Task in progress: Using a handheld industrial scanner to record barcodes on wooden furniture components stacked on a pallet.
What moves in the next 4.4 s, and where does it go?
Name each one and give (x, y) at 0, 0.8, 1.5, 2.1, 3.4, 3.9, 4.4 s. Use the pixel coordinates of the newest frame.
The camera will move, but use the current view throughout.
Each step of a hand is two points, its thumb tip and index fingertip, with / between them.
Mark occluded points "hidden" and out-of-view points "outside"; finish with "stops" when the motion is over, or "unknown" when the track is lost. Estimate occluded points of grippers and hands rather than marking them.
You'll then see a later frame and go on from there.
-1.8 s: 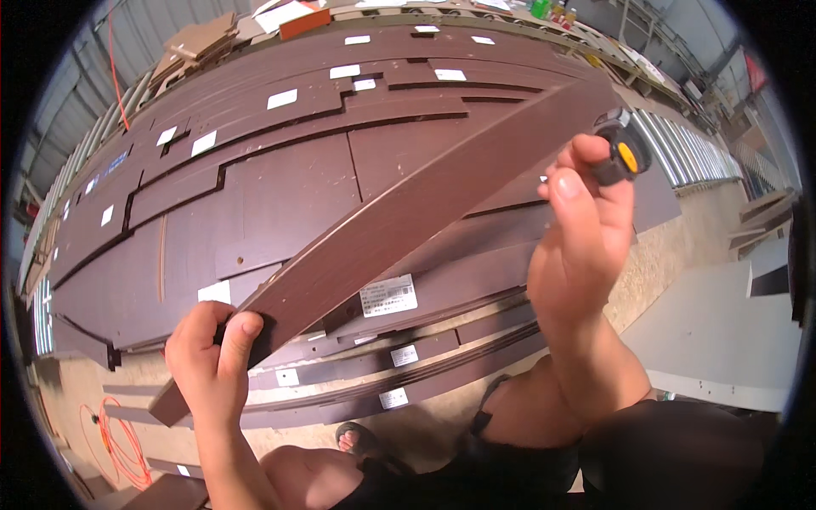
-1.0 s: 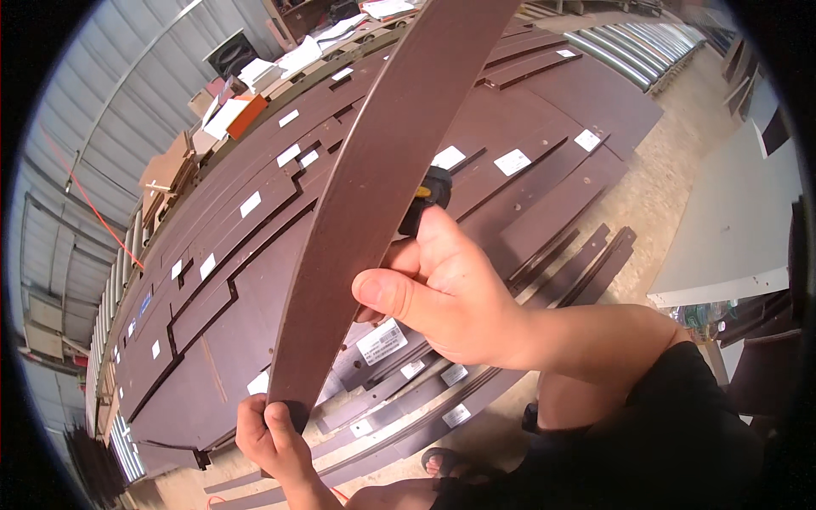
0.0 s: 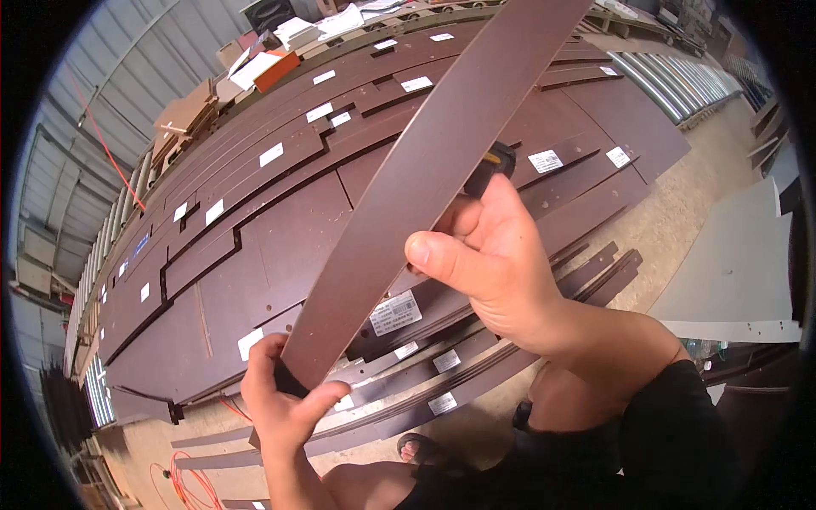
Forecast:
long narrow brown wooden board: (411, 189) (415, 213) (400, 239) (396, 240) (397, 191) (399, 188) (411, 183)
left hand: (338, 375)/(293, 353) (324, 398)/(371, 384) (318, 361)/(351, 364) (340, 365)/(358, 356) (306, 359)/(343, 362) (306, 360)/(343, 362) (350, 392)/(319, 330)
right hand: (417, 238)/(435, 196) (402, 254)/(410, 207) (421, 217)/(424, 195) (434, 217)/(428, 182) (409, 235)/(409, 199) (411, 235)/(410, 200) (436, 211)/(421, 179)

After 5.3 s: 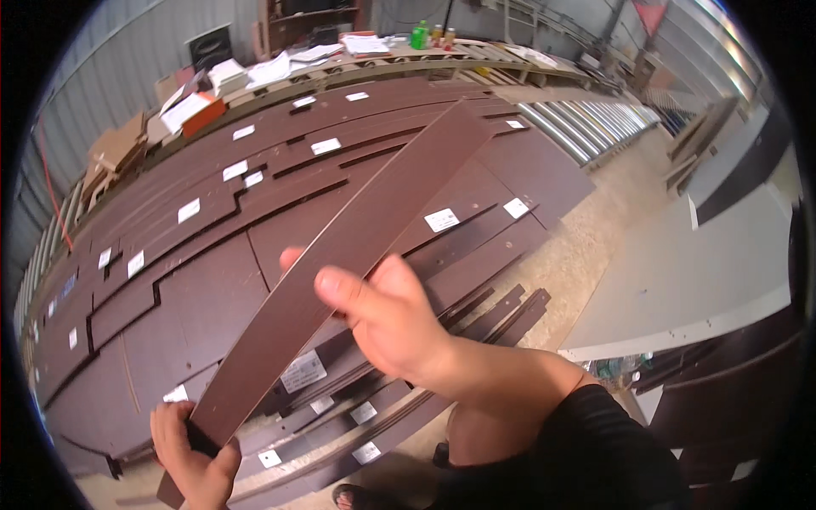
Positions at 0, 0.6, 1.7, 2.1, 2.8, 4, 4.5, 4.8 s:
long narrow brown wooden board: (325, 270) (337, 284) (270, 359) (283, 373) (283, 377) (253, 364) (161, 397) (229, 288)
left hand: (227, 446)/(191, 415) (176, 439)/(149, 397) (226, 432)/(187, 391) (243, 440)/(199, 396) (254, 438)/(214, 387) (266, 404)/(244, 385) (195, 417)/(172, 388) (209, 371)/(177, 333)
right hand: (325, 274)/(312, 243) (455, 188)/(460, 173) (373, 277)/(334, 271) (332, 364)/(301, 343) (360, 345)/(322, 323) (413, 291)/(385, 238) (392, 306)/(358, 255) (423, 309)/(399, 243)

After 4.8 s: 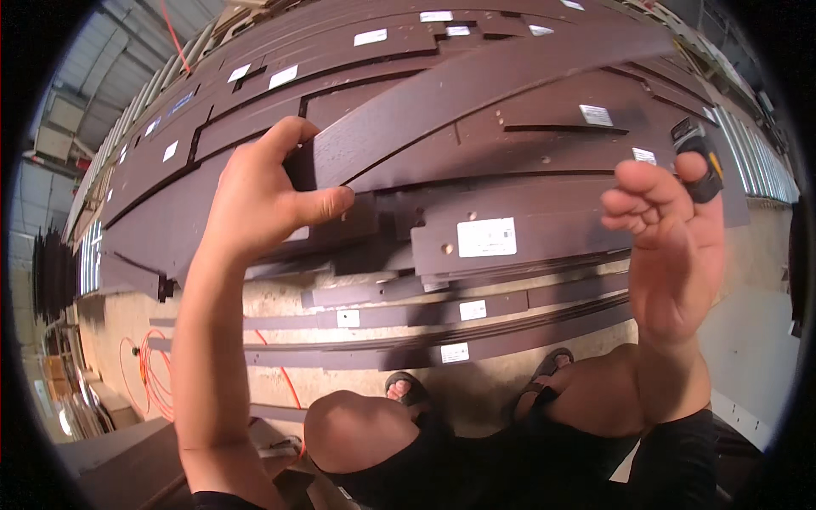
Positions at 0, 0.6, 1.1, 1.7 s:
long narrow brown wooden board: (427, 105) (487, 132) (469, 157) (452, 186)
left hand: (346, 200)/(316, 147) (404, 171)/(398, 129) (420, 184)/(412, 138) (319, 290)/(316, 284)
right hand: (684, 227)/(669, 147) (721, 271)/(723, 219) (719, 246)/(709, 195) (699, 249)/(662, 207)

